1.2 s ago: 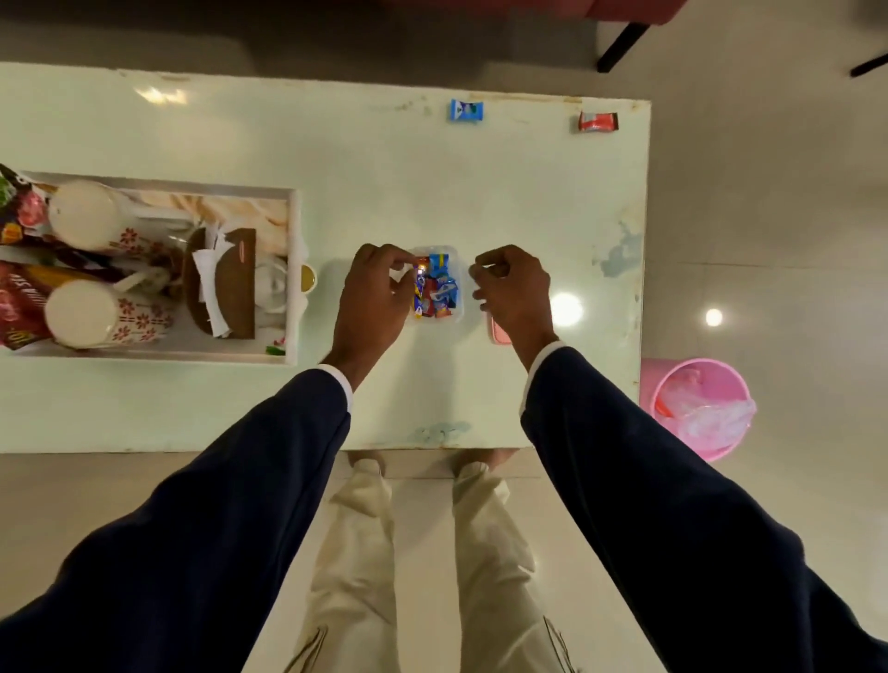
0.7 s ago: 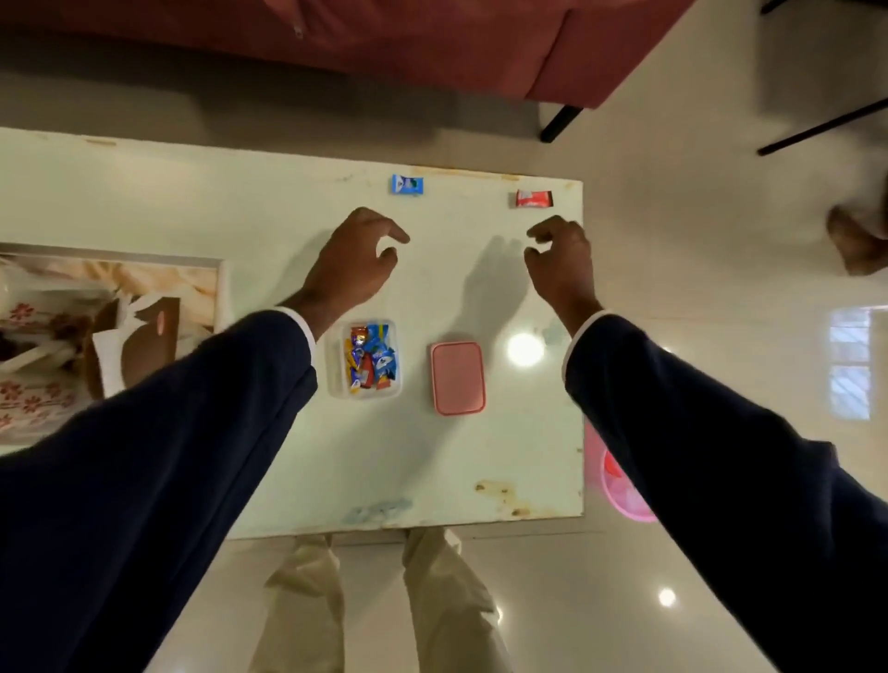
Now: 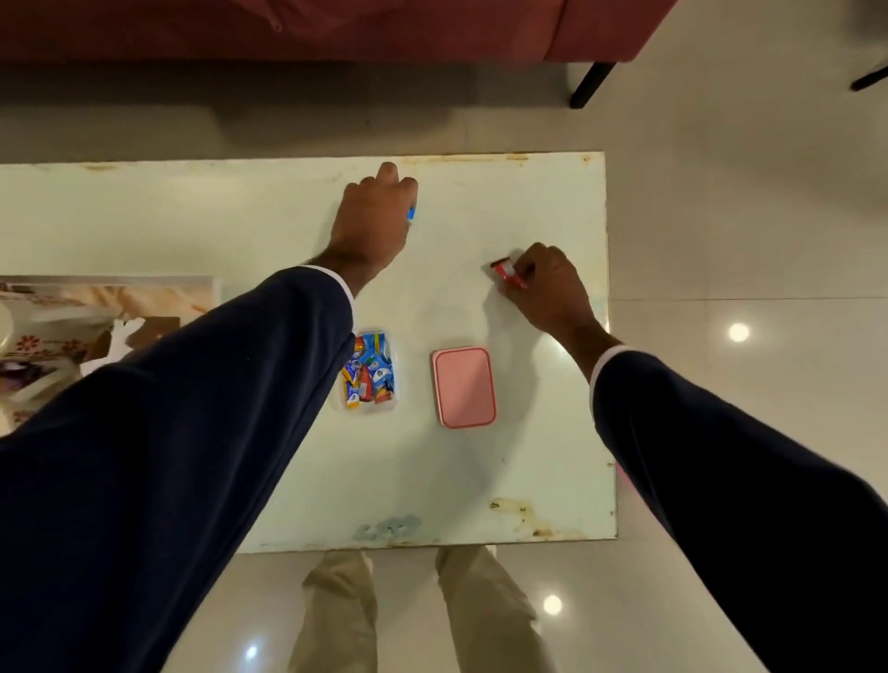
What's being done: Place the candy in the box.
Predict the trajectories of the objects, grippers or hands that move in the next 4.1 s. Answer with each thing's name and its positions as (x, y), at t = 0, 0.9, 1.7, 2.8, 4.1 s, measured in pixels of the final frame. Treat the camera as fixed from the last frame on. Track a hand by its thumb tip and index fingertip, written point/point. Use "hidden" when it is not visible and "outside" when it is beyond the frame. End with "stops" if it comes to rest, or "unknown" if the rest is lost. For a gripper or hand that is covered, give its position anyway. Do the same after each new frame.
red wrapped candy: (509, 273) (361, 387) (361, 387) hidden hidden
pink box lid: (463, 387) hidden (484, 374) (391, 358) (332, 358)
clear plastic candy box: (368, 370) (368, 370) (368, 370) (363, 375) (280, 378)
left hand: (402, 218)/(402, 201) (333, 355)/(320, 334) (317, 403)/(325, 378) (340, 390)/(326, 328) (249, 407)/(239, 336)
right hand: (502, 277)/(521, 276) (390, 369)/(412, 352) (473, 388)/(461, 397) (377, 380)/(390, 313) (288, 387)/(298, 321)

